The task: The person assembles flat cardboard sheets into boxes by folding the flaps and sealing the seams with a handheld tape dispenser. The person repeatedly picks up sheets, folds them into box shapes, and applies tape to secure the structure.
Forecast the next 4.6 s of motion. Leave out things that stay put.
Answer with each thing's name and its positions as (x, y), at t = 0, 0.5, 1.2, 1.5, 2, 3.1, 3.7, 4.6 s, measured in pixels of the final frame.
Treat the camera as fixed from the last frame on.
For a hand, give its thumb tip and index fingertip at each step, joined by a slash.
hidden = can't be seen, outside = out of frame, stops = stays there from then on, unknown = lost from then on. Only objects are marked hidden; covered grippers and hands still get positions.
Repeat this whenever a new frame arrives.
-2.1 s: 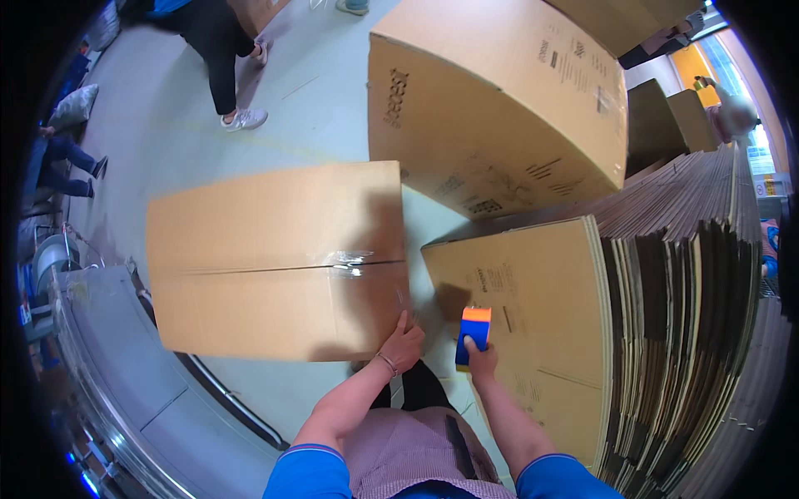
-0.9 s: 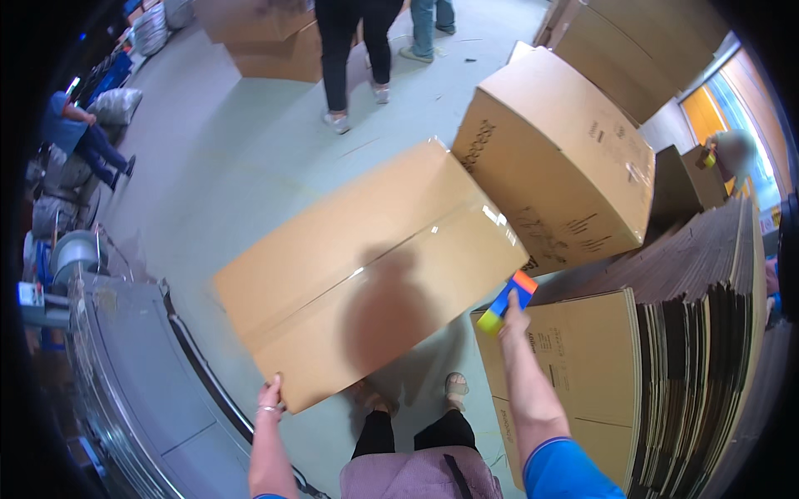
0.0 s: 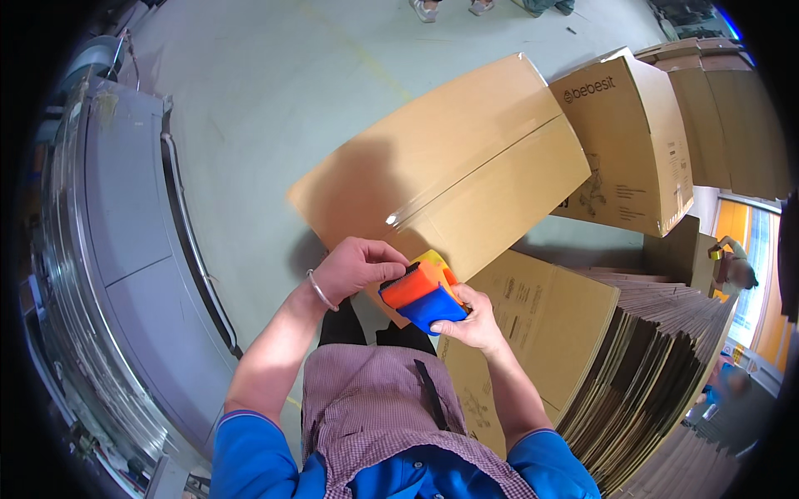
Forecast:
blue and orange tape dispenser: (423, 294) (379, 306) (353, 284) (369, 305) (419, 345) (450, 257) (451, 264) (447, 314)
large brown cardboard box: (439, 181) (439, 181) (439, 181) (433, 191) (433, 200) (445, 190) (450, 189) (436, 184)
left hand: (397, 256)/(405, 261) (275, 187)/(275, 188) (301, 186)/(296, 160) (338, 236)/(347, 200) (330, 254)/(346, 199) (402, 326)/(397, 316) (308, 238)/(302, 238) (284, 198)/(291, 199)
right hand: (430, 329)/(439, 297) (380, 322)/(395, 311) (346, 286)/(373, 295) (366, 319)/(388, 317) (413, 350)/(431, 356) (436, 279)/(461, 270) (434, 286)/(456, 279) (435, 312)/(441, 325)

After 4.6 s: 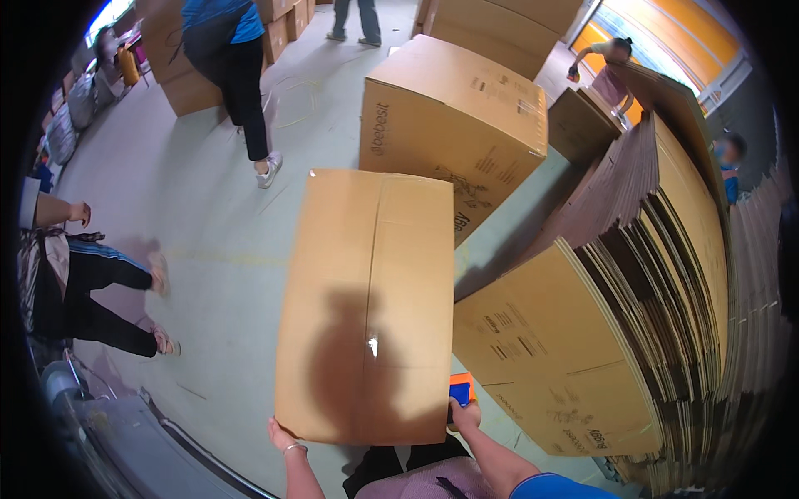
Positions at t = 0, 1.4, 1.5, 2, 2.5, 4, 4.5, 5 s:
blue and orange tape dispenser: (461, 392) (541, 405) (540, 414) (574, 476) (626, 473) (615, 465) (577, 421) (472, 435)
large brown cardboard box: (368, 306) (369, 240) (371, 238) (306, 315) stops
large brown cardboard box: (556, 356) (556, 356) (556, 356) (568, 393) (543, 389) (461, 489) (403, 467) (390, 463)
left hand: (266, 417)/(273, 413) (415, 195)/(396, 145) (413, 191)/(395, 144) (581, 365)/(606, 339) (555, 383)/(553, 376) (310, 486)/(301, 476) (266, 491)/(260, 480) (308, 477)/(301, 455)
right hand: (449, 400)/(465, 402) (540, 412)/(537, 412) (538, 422)/(535, 422) (576, 478)/(565, 478) (618, 480)/(623, 476) (599, 482)/(614, 473) (548, 428)/(566, 426) (465, 449)/(471, 442)

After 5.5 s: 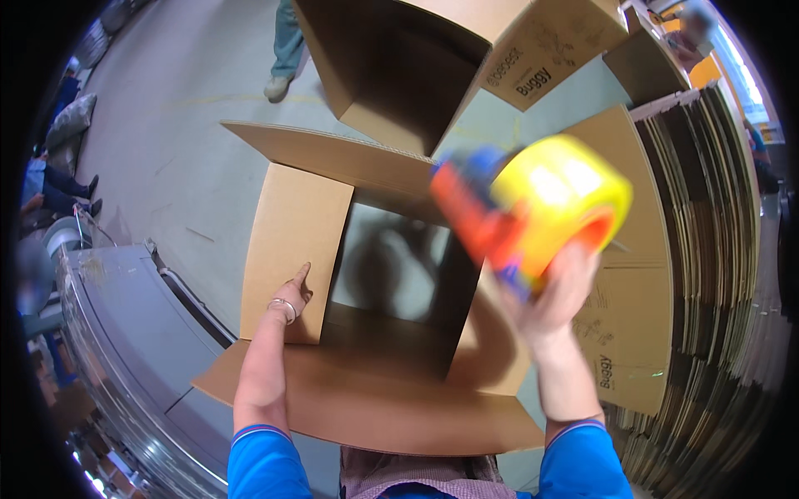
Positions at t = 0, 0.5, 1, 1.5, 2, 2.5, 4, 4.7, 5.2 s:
blue and orange tape dispenser: (531, 210) (476, 263) (452, 254) (447, 253) (310, 242) (276, 191) (439, 251) (532, 295) (449, 272)
large brown cardboard box: (381, 293) (364, 327) (371, 289) (360, 268) (305, 227) (255, 176) (329, 192) (378, 214) (347, 194)
left hand: (305, 294)/(305, 262) (315, 323)/(307, 284) (371, 365)/(338, 356) (379, 263)/(369, 229) (268, 206)/(268, 196) (251, 166)/(258, 171) (237, 170)/(228, 144) (378, 227)/(372, 188) (367, 251)/(376, 211)
right hand: (490, 248)/(527, 226) (451, 285)/(473, 274) (441, 284)/(456, 268) (443, 280)/(456, 264) (314, 248)/(323, 241) (274, 198)/(287, 192) (435, 257)/(463, 255) (532, 304)/(543, 300) (430, 273)/(441, 272)

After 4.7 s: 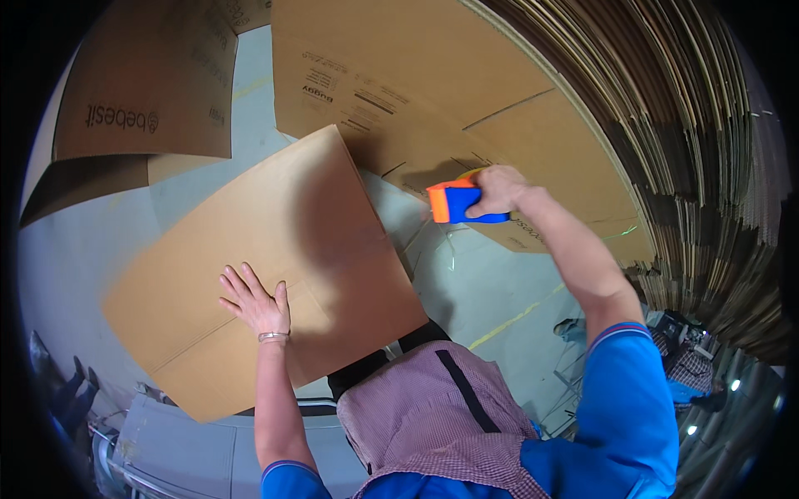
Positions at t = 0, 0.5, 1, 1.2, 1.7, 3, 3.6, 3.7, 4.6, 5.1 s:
blue and orange tape dispenser: (466, 201) (373, 242) (380, 318) (375, 330) (357, 345) (395, 387) (367, 343) (368, 345) (354, 355) (348, 209)
large brown cardboard box: (268, 281) (233, 297) (248, 329) (248, 329) (248, 329) (262, 335) (278, 327) (273, 323) (243, 305) (224, 277)
left hand: (281, 281)/(242, 263) (296, 305)/(266, 274) (328, 293)/(336, 275) (347, 307)/(354, 302) (227, 164)/(229, 165) (291, 270)/(293, 218) (339, 330)/(341, 308) (351, 330)/(345, 315) (237, 190)/(225, 183) (233, 398)/(220, 414)
right hand: (473, 213)/(481, 194) (358, 261)/(367, 249) (383, 350)/(400, 322) (381, 365)/(398, 335) (362, 377)/(371, 348) (397, 404)/(408, 386) (345, 347)/(362, 344) (345, 352)/(363, 350) (345, 355)/(357, 358) (339, 210)/(345, 210)

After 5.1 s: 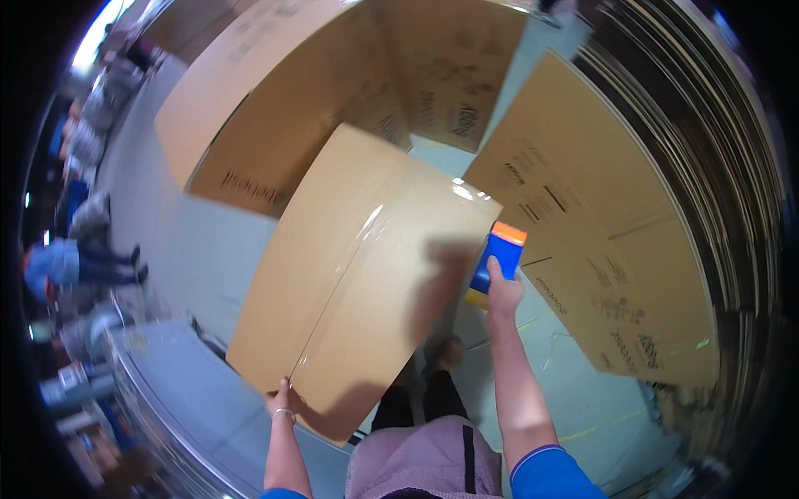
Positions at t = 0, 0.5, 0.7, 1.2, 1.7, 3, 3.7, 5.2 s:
blue and orange tape dispenser: (498, 262) (373, 412) (369, 446) (366, 463) (370, 450) (476, 457) (452, 434) (471, 389)
large brown cardboard box: (356, 274) (377, 307) (372, 321) (372, 321) (372, 321) (384, 338) (384, 312) (385, 288)
left hand: (288, 378)/(263, 384) (327, 412)/(326, 403) (314, 441)/(328, 432) (330, 444)/(338, 444) (264, 376)/(265, 373) (346, 419)/(309, 387) (430, 440)/(410, 434) (269, 385)/(271, 388)
right hand: (492, 259)/(494, 263) (382, 443)/(389, 412) (380, 477)/(386, 442) (375, 488)/(381, 458) (367, 461)/(383, 450) (471, 467)/(490, 454) (444, 439)/(468, 431) (460, 389)/(477, 394)

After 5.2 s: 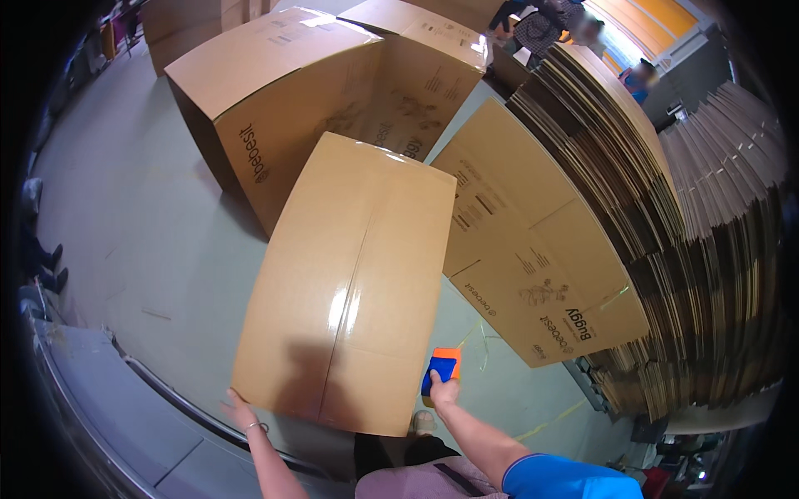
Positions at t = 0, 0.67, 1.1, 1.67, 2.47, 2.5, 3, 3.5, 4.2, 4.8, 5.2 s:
blue and orange tape dispenser: (441, 373) (488, 376) (494, 408) (488, 257) (492, 196) (501, 209) (557, 299) (597, 351) (638, 323) (617, 338) (627, 345)
large brown cardboard box: (350, 284) (386, 296) (396, 308) outside outside outside outside stops
flat brown cardboard box sheet: (537, 237) (537, 237) (537, 237) (537, 237) (537, 237) (537, 237) (537, 237) (544, 277) (535, 284) (522, 292) (497, 304)
left hand: (225, 390)/(222, 399) (326, 424)/(302, 404) (651, 476)/(669, 469) unknown
right hand: (432, 372)/(446, 379) (476, 380)/(475, 388) (482, 414)/(471, 421) (489, 241)/(456, 256) (496, 188)/(486, 201) (504, 200)/(494, 212) (558, 299)/(550, 306) (593, 351)/(594, 359) (632, 332)/(632, 330) (610, 357)/(617, 345) (619, 361)/(628, 348)

